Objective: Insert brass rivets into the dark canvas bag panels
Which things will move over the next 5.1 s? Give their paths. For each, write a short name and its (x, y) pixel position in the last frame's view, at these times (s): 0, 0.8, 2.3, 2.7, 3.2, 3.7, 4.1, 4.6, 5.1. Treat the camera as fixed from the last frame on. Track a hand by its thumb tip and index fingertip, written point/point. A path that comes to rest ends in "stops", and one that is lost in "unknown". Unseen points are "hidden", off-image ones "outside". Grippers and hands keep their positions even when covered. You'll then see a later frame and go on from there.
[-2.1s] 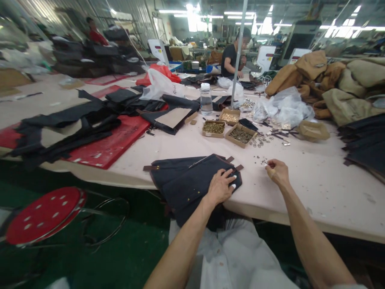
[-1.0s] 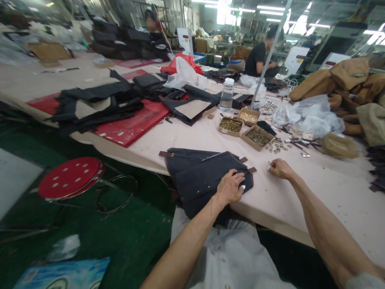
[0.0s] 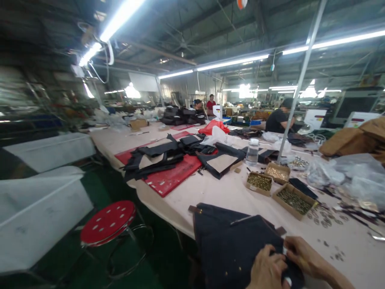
dark canvas bag panel with beige patch: (241, 253) (250, 255) (246, 256) (250, 254) (250, 253) (249, 252) (249, 250) (254, 244) (254, 243)
left hand: (291, 288)/(294, 271) (289, 268)/(294, 265) (287, 276)/(288, 269) (287, 268)/(290, 265) (286, 268)/(290, 264) (287, 268)/(291, 263) (286, 267)/(290, 263) (290, 260)/(299, 256) (288, 259)/(297, 256)
right hand: (290, 255)/(292, 256) (296, 246)/(295, 245) (285, 252)/(281, 249) (291, 242)/(289, 240) (301, 251)/(300, 250) (299, 249)/(300, 250) (297, 247)/(300, 247) (298, 242)/(301, 237) (349, 251)/(350, 254)

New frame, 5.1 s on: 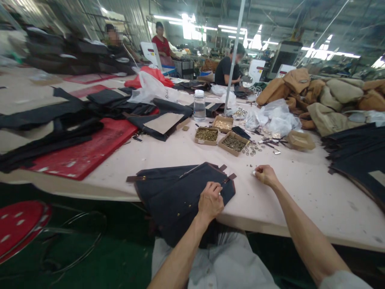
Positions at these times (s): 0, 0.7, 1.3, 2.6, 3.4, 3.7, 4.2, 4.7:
dark canvas bag panel with beige patch: (191, 197) (188, 205) (187, 202) (191, 198) (189, 200) (190, 200) (189, 203) (186, 208)
left hand: (219, 196)/(225, 190) (221, 200)/(227, 195) (220, 199)/(225, 193) (220, 197)/(224, 191) (219, 198)/(224, 192) (219, 198)/(223, 192) (214, 199)/(219, 193) (207, 200)/(211, 197)
right hand: (257, 173)/(257, 175) (246, 179)/(246, 180) (231, 185)/(231, 186) (231, 184)/(230, 184) (231, 183)/(230, 182) (226, 185)/(229, 182) (231, 184)/(235, 183) (218, 198)/(222, 194)

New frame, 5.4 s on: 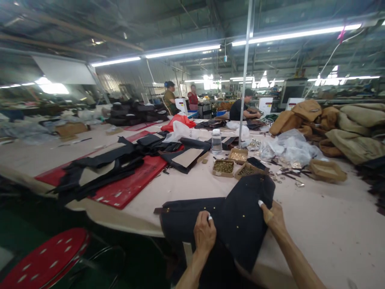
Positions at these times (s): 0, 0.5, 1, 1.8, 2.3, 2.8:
dark canvas bag panel with beige patch: (245, 217) (276, 197) (283, 198) (279, 213) (298, 218) (280, 211)
left hand: (209, 218)/(212, 217) (212, 213)/(214, 209) (215, 212)/(216, 208) (251, 210)/(247, 201) (355, 265)/(360, 246) (301, 238)/(306, 232)
right hand: (260, 202)/(260, 202) (284, 172)/(283, 172) (292, 184)/(292, 186) (296, 198)/(292, 196) unknown

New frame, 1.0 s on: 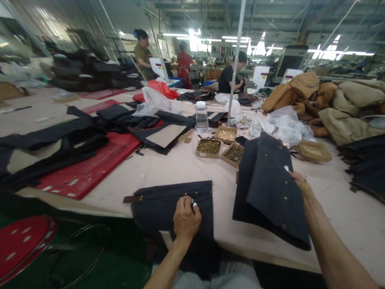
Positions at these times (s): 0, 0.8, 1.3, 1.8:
dark canvas bag panel with beige patch: (271, 189) (266, 208) (291, 221) (274, 219)
left hand: (194, 205)/(194, 201) (235, 206)/(232, 195) (356, 284)/(367, 265) (298, 256)/(306, 249)
right hand: (283, 174)/(282, 176) (287, 192)/(281, 187) unknown

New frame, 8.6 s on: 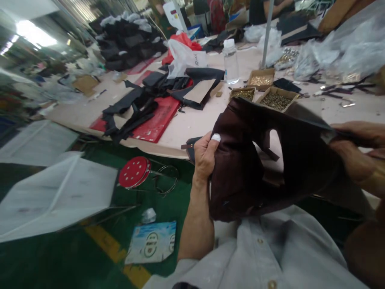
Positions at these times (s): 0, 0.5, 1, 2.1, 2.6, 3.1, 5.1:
dark canvas bag panel with beige patch: (271, 165) (267, 165) (242, 167) (229, 157) (242, 154) (250, 157) (248, 153)
left hand: (220, 138)/(223, 139) (215, 142)/(219, 143) (211, 133)/(215, 135) unknown

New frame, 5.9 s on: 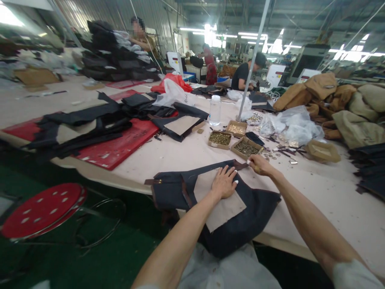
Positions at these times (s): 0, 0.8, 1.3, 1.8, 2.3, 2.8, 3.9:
dark canvas bag panel with beige patch: (227, 205) (224, 203) (226, 202) (225, 201) (224, 196) (226, 197) (228, 206)
right hand: (252, 164)/(251, 165) (239, 167)/(238, 167) (238, 167)/(238, 166) (237, 168)/(237, 166) (243, 150)/(243, 148) (244, 152)/(244, 149) (239, 171)/(240, 172)

